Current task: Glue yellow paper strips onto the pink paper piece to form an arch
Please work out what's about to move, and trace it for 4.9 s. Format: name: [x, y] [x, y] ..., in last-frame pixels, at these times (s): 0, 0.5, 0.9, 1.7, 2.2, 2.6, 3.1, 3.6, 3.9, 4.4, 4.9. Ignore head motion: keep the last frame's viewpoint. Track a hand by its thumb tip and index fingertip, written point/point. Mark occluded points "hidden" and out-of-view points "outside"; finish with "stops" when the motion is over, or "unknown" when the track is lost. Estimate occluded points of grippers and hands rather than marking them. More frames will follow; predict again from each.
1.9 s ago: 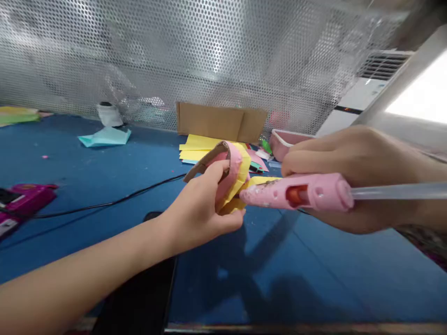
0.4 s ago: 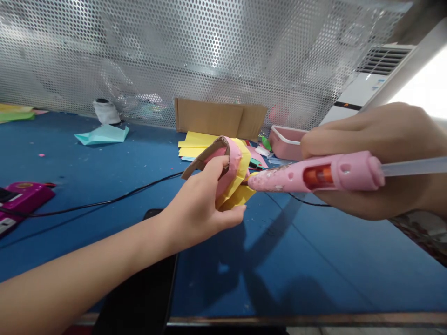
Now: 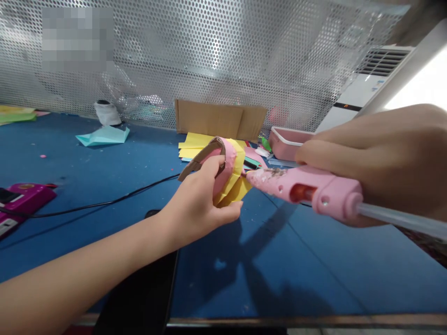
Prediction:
pink hot glue gun: [307, 189] [294, 203] [288, 209] stops
pink paper-covered cardboard piece: [222, 168] [213, 157] [213, 160] [225, 173] [217, 169] [214, 169] [213, 169] stops
long yellow paper strip: [240, 189] [260, 156] [259, 150] [275, 117] [270, 112] [269, 116] [268, 120] stops
left hand: [238, 201]/[232, 172] [233, 179]/[219, 148] [230, 176]/[215, 151] [242, 203]/[229, 174] [238, 194]/[221, 165] [241, 192]/[223, 167] [243, 194]/[224, 166] [244, 195]/[228, 164] [242, 194]/[226, 164] [241, 197]/[226, 170] [242, 200]/[225, 168]

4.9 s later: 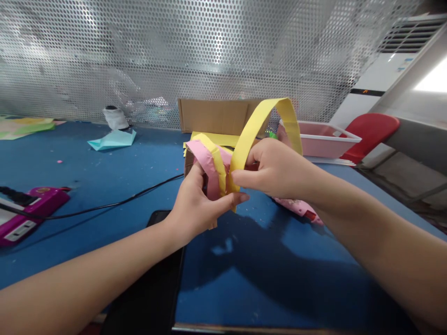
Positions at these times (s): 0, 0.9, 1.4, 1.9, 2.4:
pink paper-covered cardboard piece: [211, 167] [211, 162] [217, 164] [209, 155] [188, 145]
long yellow paper strip: [270, 104] [268, 104] [276, 100] [257, 100] [226, 99]
left hand: [246, 198]/[226, 162] [246, 187]/[226, 164] [250, 190]/[230, 164] [240, 174]/[222, 160] [198, 124]/[196, 125]
right hand: [238, 177]/[252, 186] [232, 165]/[245, 179] [232, 152]/[252, 166] [251, 116]/[276, 140] [306, 172]/[281, 172]

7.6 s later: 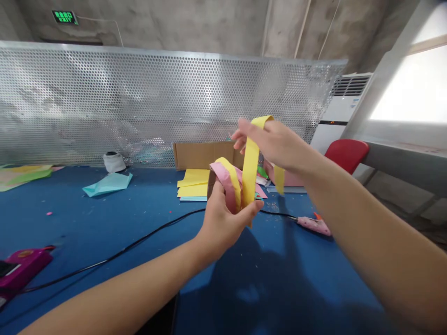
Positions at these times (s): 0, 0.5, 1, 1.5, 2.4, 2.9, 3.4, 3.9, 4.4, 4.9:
pink paper-covered cardboard piece: [227, 182] [215, 190] [212, 192] [226, 198] [245, 242] [243, 234] [247, 233] [248, 229] stops
long yellow paper strip: [254, 140] [214, 134] [189, 172] [197, 177] [172, 190] [179, 182] [185, 185] [187, 183] [186, 185] [183, 192]
left hand: [262, 198]/[243, 182] [246, 199]/[223, 186] [235, 194]/[224, 186] [234, 188]/[222, 173] [219, 220]/[226, 205] [226, 214]/[228, 218] [234, 215]/[236, 221] [231, 207]/[234, 220] [230, 209]/[233, 219] [230, 212]/[232, 221]
right hand: [234, 118]/[233, 145] [191, 116]/[201, 133] [182, 161]/[200, 164] [224, 175]/[224, 175] [236, 217]/[239, 220] [239, 216]/[248, 212] [246, 220]/[259, 214] [242, 212]/[246, 216] [238, 213]/[247, 215] [238, 215]/[246, 217]

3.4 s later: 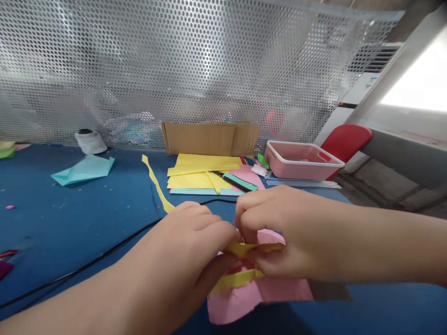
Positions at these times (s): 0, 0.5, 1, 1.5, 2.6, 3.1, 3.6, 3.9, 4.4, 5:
pink paper-covered cardboard piece: [251, 284] [253, 272] [252, 268] [248, 264] [250, 267] [250, 268] [249, 263] [226, 221] [222, 222] [228, 236]
long yellow paper strip: [165, 202] [169, 197] [168, 198] [164, 207] [161, 209] [161, 211] [181, 214] [187, 159] [236, 162] [273, 217]
left hand: [234, 250]/[236, 257] [231, 236]/[233, 250] [227, 232]/[231, 245] [227, 234]/[230, 247] [221, 230]/[224, 243] [222, 225]/[223, 236] [260, 288]/[265, 279] [251, 228]/[249, 213] [252, 263]/[243, 253] [255, 291]/[239, 274]
right hand: [250, 258]/[270, 255] [245, 243]/[250, 250] [239, 246]/[252, 249] [238, 243]/[249, 248] [248, 240]/[240, 239] [248, 237]/[245, 245] [242, 229]/[248, 236] [255, 207]/[258, 217] [254, 238]/[273, 259] [258, 278]/[274, 308]

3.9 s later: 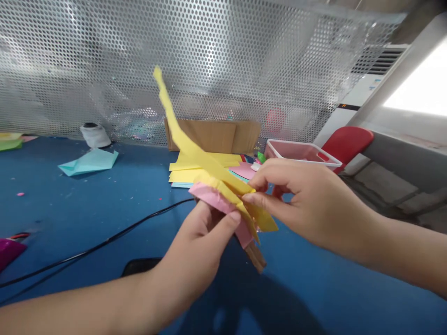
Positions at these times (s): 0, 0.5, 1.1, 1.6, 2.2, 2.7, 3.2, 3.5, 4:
pink paper-covered cardboard piece: [223, 205] [220, 206] [226, 221] [224, 222] [229, 222] [232, 222] [232, 222] [230, 225] [231, 230]
long yellow paper strip: [190, 149] [235, 152] [266, 203] [274, 209] [272, 206] [285, 213] [289, 217] [285, 218] [264, 176]
left hand: [246, 210]/[245, 199] [246, 242]/[238, 234] [248, 269]/[234, 255] [245, 266]/[230, 255] [235, 263]/[233, 250] [247, 268]/[232, 253] [242, 268]/[232, 261] [249, 273]/[230, 251] [259, 265]/[241, 242]
right hand: [250, 194]/[253, 202] [248, 222]/[264, 239] [251, 257]/[264, 282] [252, 257]/[258, 280] [244, 265]/[239, 266] [248, 264]/[242, 267] [245, 265]/[239, 272] [255, 262]/[255, 284] [276, 167]/[289, 193]

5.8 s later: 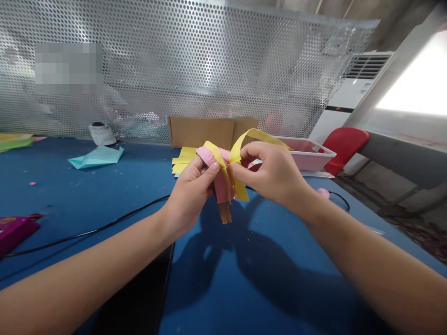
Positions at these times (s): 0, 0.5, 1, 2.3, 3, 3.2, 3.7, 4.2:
pink paper-covered cardboard piece: [219, 171] [217, 168] [209, 164] [218, 168] [206, 158] [210, 161] [208, 160] hidden
long yellow paper strip: [253, 132] [259, 124] [268, 123] [277, 128] [282, 132] [279, 131] [272, 112] [253, 134]
left hand: [225, 162]/[229, 158] [224, 161]/[228, 157] [237, 188]/[219, 165] [234, 182]/[232, 162] [233, 179]/[214, 162] [236, 183]/[216, 165] [235, 185]/[216, 169] unknown
right hand: [236, 165]/[241, 171] [237, 165]/[249, 171] [229, 172]/[237, 182] [241, 170]/[257, 178] [228, 168]/[239, 185] [229, 166]/[243, 180] [230, 167]/[246, 184] [244, 128]/[256, 150]

